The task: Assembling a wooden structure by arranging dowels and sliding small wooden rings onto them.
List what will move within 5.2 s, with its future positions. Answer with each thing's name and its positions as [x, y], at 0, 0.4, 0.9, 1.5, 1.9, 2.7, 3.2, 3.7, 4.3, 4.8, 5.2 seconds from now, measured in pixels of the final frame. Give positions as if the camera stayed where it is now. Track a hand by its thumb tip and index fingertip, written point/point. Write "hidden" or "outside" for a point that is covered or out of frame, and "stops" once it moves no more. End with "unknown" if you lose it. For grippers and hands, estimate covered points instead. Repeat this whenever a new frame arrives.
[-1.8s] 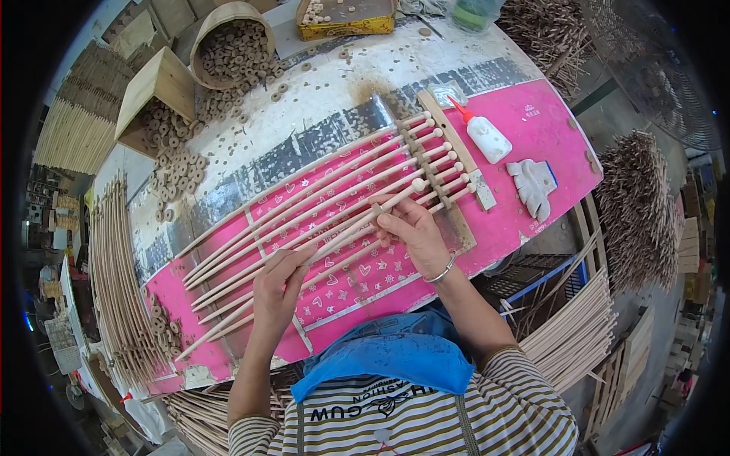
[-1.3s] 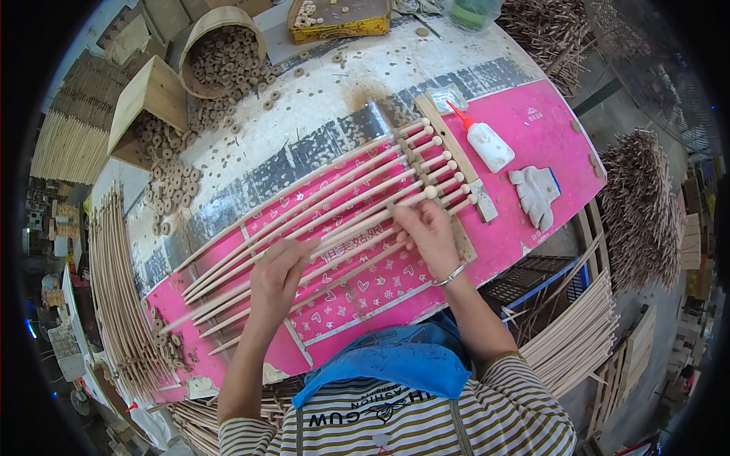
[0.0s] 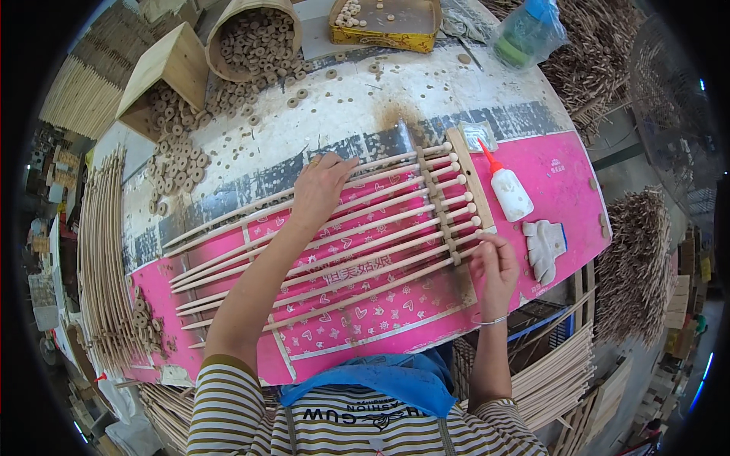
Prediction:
white glue bottle with red nozzle: [510, 192] [517, 187] [522, 164] [215, 207] [208, 215] [210, 218] [210, 222] [209, 221] [208, 249] [211, 248] [210, 256]
ball-ended wooden dowel: [297, 192] [287, 183] [278, 196] [284, 191] stops
left hand: [346, 175]/[355, 164] [327, 191]/[321, 163] [289, 200]/[276, 177] [292, 204]/[276, 187] [282, 206]/[267, 181] [286, 208]/[272, 183] [288, 207]/[271, 183] [287, 206]/[270, 182] [289, 206]/[274, 187] [296, 204]/[282, 185] [292, 209]/[277, 188]
right hand: [487, 244]/[482, 236] [513, 199]/[532, 181] [525, 173]/[535, 158] [222, 218]/[211, 188] [216, 222]/[202, 199] [217, 223]/[202, 203] [218, 227]/[203, 207] [218, 227]/[203, 207] [218, 254]/[201, 234] [223, 254]/[206, 232] [222, 262]/[205, 241]

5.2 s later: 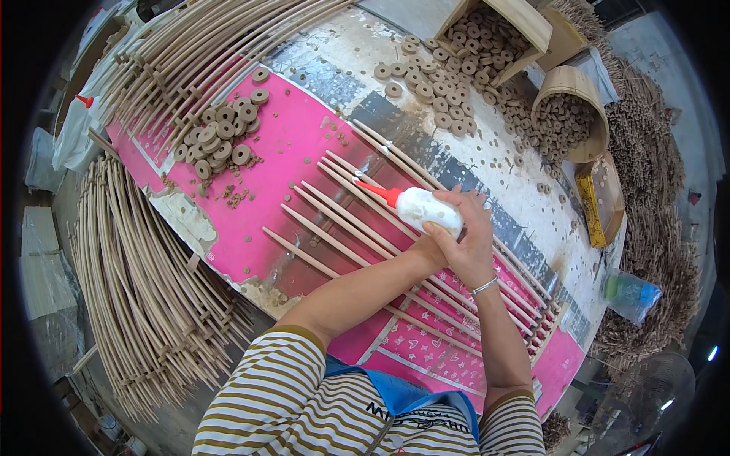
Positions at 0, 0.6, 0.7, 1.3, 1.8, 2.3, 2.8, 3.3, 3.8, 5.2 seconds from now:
white glue bottle with red nozzle: [427, 211] [421, 217] [423, 217] [408, 228] [401, 230] [401, 237] [395, 244] [369, 252] [489, 258] [553, 358]
left hand: [475, 243]/[481, 217] [472, 250]/[482, 221] [471, 248]/[481, 220] [481, 241]/[493, 210] [481, 239]/[492, 209] [481, 239]/[493, 211] [478, 238]/[490, 210] [477, 235]/[487, 210] [460, 230]/[476, 205] [457, 136]/[466, 114]
right hand: [428, 227]/[439, 197] [424, 232]/[434, 203] [425, 233]/[436, 205] [411, 244]/[419, 214] [405, 246]/[413, 213] [406, 254]/[413, 219] [402, 259]/[404, 226] [377, 267]/[372, 233] [492, 277]/[505, 242] [507, 260]/[508, 253]

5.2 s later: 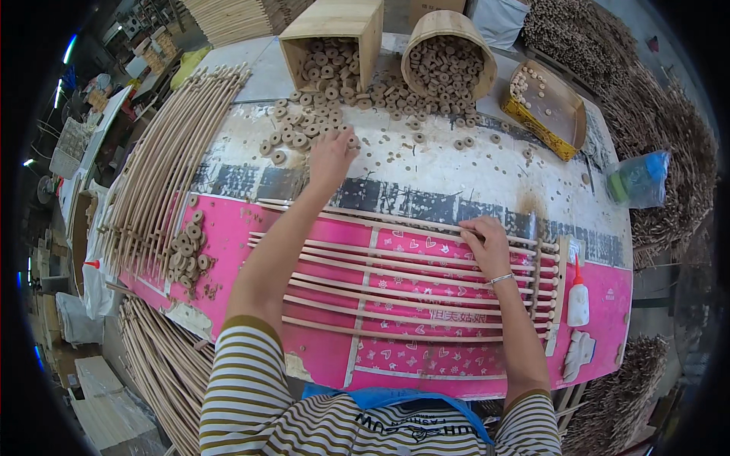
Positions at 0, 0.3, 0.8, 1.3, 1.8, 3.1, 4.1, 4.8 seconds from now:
ball-ended wooden dowel: [416, 221] [410, 221] [408, 208] [398, 201] [405, 202] [404, 206] [407, 202] [410, 177]
small brown wooden ring: hidden [350, 138] [249, 147] [252, 172] [267, 178] [283, 183] [298, 184] [304, 165]
left hand: [358, 154]/[353, 131] [354, 147]/[349, 134] [250, 151]/[250, 145] [241, 171]/[252, 170] [261, 174]/[269, 176] [280, 194]/[284, 165] [295, 193]/[298, 171] [320, 155]/[316, 140]
right hand: [466, 233]/[464, 226] [465, 232]/[465, 229] [472, 227]/[472, 222] [474, 223]/[474, 217] [465, 216]/[466, 211] [461, 222]/[463, 215] [460, 214]/[464, 211] [451, 237]/[453, 227]

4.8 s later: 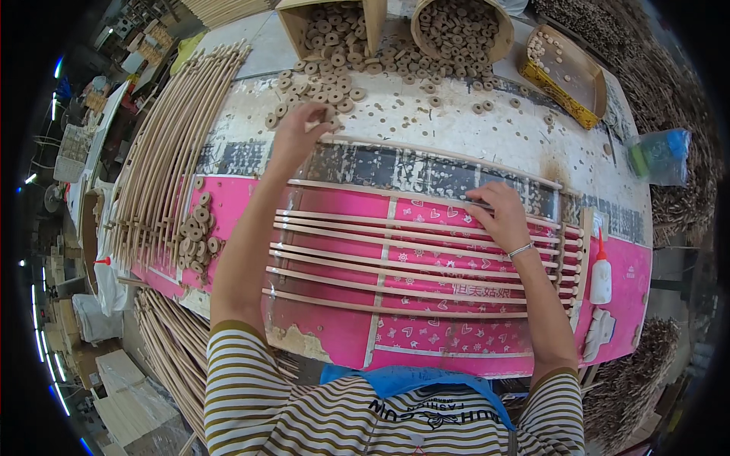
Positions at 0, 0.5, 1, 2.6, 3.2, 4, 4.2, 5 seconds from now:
ball-ended wooden dowel: [428, 197] [411, 186] [412, 186] [428, 181] stops
ball-ended wooden dowel: [420, 226] [420, 226] [420, 226] [420, 226] [420, 226] [420, 226] [408, 223] [400, 198]
small brown wooden ring: [313, 137] [317, 122] stops
small brown wooden ring: [330, 114] [244, 169] [254, 171] [300, 168] stops
small brown wooden ring: hidden hidden hidden hidden hidden [283, 128] [265, 137] [257, 186]
left hand: [329, 125]/[324, 110] [243, 174]/[246, 168] [248, 175]/[257, 170] [290, 175]/[288, 144] [302, 180]/[303, 156] [287, 132]/[276, 124] [269, 141]/[260, 135] [242, 190]/[253, 183]
right hand: [472, 207]/[474, 196] [470, 204]/[472, 197] [471, 204]/[473, 198] [468, 196]/[473, 191] [463, 193]/[467, 188] [461, 219]/[463, 209] [451, 228]/[452, 219] [458, 214]/[459, 211]

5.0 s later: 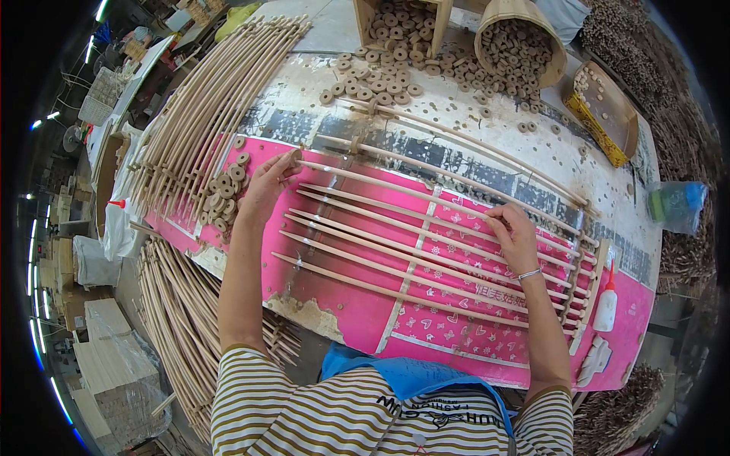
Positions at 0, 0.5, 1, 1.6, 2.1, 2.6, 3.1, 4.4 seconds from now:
ball-ended wooden dowel: [439, 195] [440, 196] [438, 191] [465, 196] [455, 192] stops
small brown wooden ring: [297, 157] [294, 155] [317, 157] [336, 150] [350, 155] [345, 158] stops
left hand: [285, 157]/[296, 153] [281, 156]/[294, 153] [309, 156]/[319, 153] [319, 148]/[326, 147] [333, 160]/[331, 134] [337, 169]/[341, 147] [273, 154]/[271, 141] [278, 182]/[286, 172]
right hand: [491, 220]/[492, 217] [493, 217]/[494, 214] [487, 214]/[491, 207] [485, 204]/[490, 202] [491, 208]/[494, 207] [486, 209]/[491, 204] [475, 228]/[477, 219] [484, 234]/[486, 228]

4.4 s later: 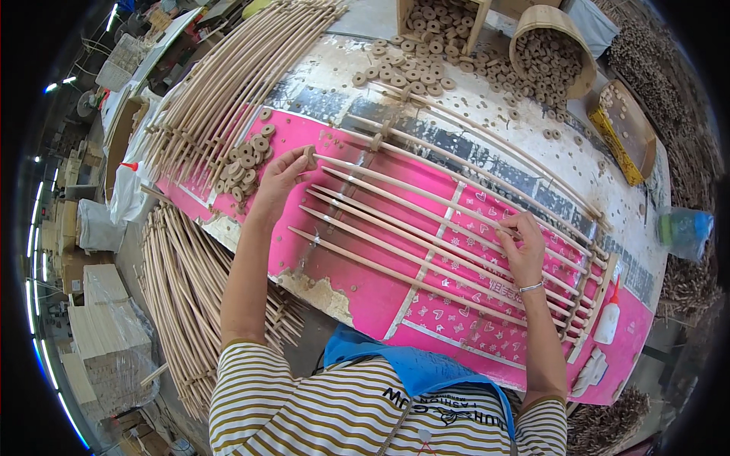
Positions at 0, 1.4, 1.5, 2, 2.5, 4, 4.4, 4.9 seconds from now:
ball-ended wooden dowel: [456, 206] [471, 208] [475, 210] [468, 202] stops
ball-ended wooden dowel: [453, 226] [453, 226] [453, 226] [453, 226] [452, 226] [460, 216] [452, 210] [464, 218]
small brown wooden ring: [309, 157] [349, 152] [354, 154] [365, 157] stops
small brown wooden ring: hidden hidden hidden hidden hidden [321, 153] [335, 161] [336, 158]
left hand: [304, 156]/[312, 148] [344, 153]/[333, 122] [348, 153]/[337, 126] [357, 166]/[365, 145] [288, 145]/[286, 129] [312, 152]/[323, 150] [330, 158]/[338, 161] [331, 157]/[338, 157]
right hand: [502, 232]/[506, 226] [490, 214]/[496, 216] [488, 216]/[495, 213] [496, 220]/[501, 215] [493, 242]/[499, 235] [495, 240]/[499, 234] [494, 235]/[499, 228] [492, 228]/[495, 229]

